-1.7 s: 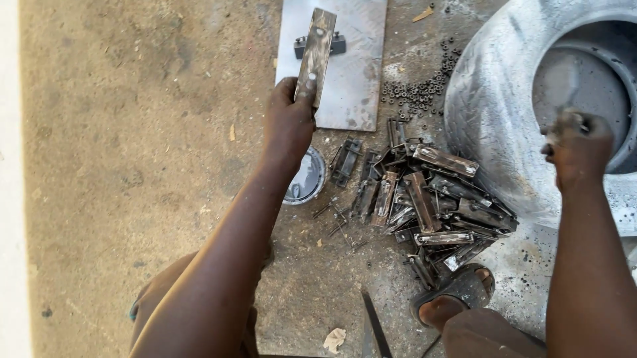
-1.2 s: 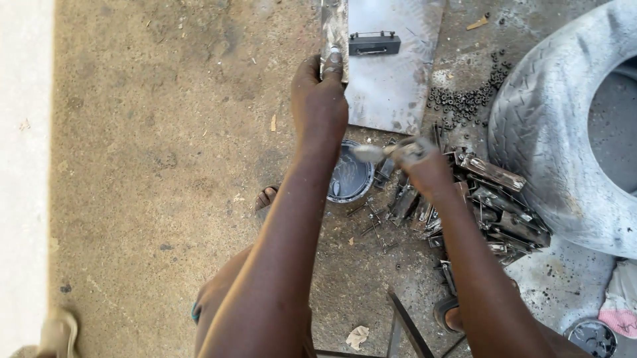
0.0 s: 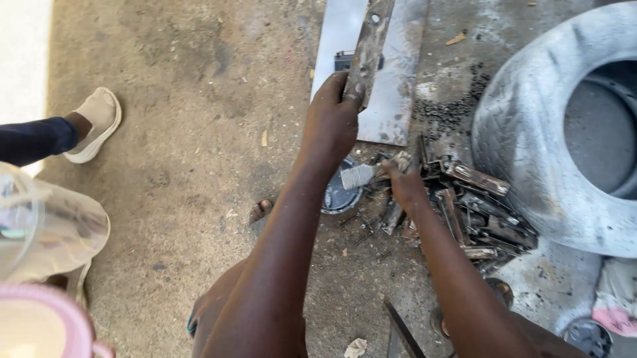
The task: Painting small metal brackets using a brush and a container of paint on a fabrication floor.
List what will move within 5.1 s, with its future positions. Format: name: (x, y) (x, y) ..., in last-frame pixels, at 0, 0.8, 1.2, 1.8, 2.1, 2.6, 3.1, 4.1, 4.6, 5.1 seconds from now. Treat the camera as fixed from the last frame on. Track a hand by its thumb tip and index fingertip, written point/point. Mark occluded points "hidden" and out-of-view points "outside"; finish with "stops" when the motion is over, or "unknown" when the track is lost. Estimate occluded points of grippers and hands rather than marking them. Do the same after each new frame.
long metal angle bracket with holes: (369, 52) (414, 92) (435, 136) (467, 131) (464, 125) (473, 120) (455, 125) (475, 126) (481, 113) (492, 116)
paint brush with rag-wrapped handle: (374, 172) (497, 164) (511, 137) (580, 132) (545, 128) (597, 129) (551, 125) (600, 131) (530, 137) (608, 119)
left hand: (360, 81)/(353, 73) (395, 105)/(392, 105) (406, 126)/(408, 132) (424, 122)/(412, 144) (425, 114)/(414, 136) (422, 113)/(413, 136) (428, 112)/(428, 120) (433, 119)/(438, 137) (441, 127)/(439, 136) (448, 133)/(449, 140)
right hand: (389, 158)/(412, 161) (512, 160)/(508, 148) (528, 133)/(521, 135) (592, 123)/(596, 126) (558, 121)/(560, 121) (609, 118)/(613, 125) (569, 113)/(568, 121) (616, 122)/(620, 127) (546, 130)/(548, 126) (591, 110)/(626, 107)

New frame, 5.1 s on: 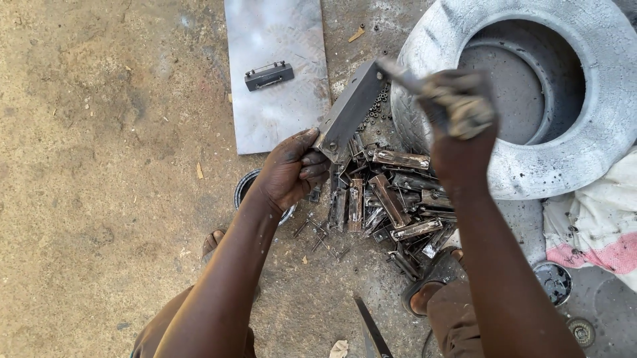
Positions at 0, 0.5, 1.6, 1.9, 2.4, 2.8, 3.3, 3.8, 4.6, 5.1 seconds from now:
long metal angle bracket with holes: (350, 109) (357, 118) (340, 107) (344, 101) (341, 101) (343, 101) (361, 114) (369, 132) (364, 139) (337, 166)
paint brush with rag-wrapped handle: (430, 92) (465, 89) (416, 102) (385, 133) (390, 136) (407, 120) (502, 81) (418, 122) (484, 97) (357, 157)
left hand: (318, 135)/(320, 141) (320, 141)/(328, 144) (316, 133)/(321, 136) (314, 131)/(319, 133) (315, 130)/(320, 130) (316, 129)/(322, 130) (327, 142)/(330, 144) (338, 145)/(337, 163) (336, 167)/(337, 161) (333, 166)/(337, 168)
right hand: (415, 87)/(439, 78) (471, 83)/(479, 79) (416, 104)/(436, 94) (395, 124)/(398, 116) (399, 127)/(401, 120) (417, 112)/(417, 110) (511, 76)/(535, 73) (432, 107)/(436, 108) (486, 84)/(500, 86) (362, 168)/(362, 154)

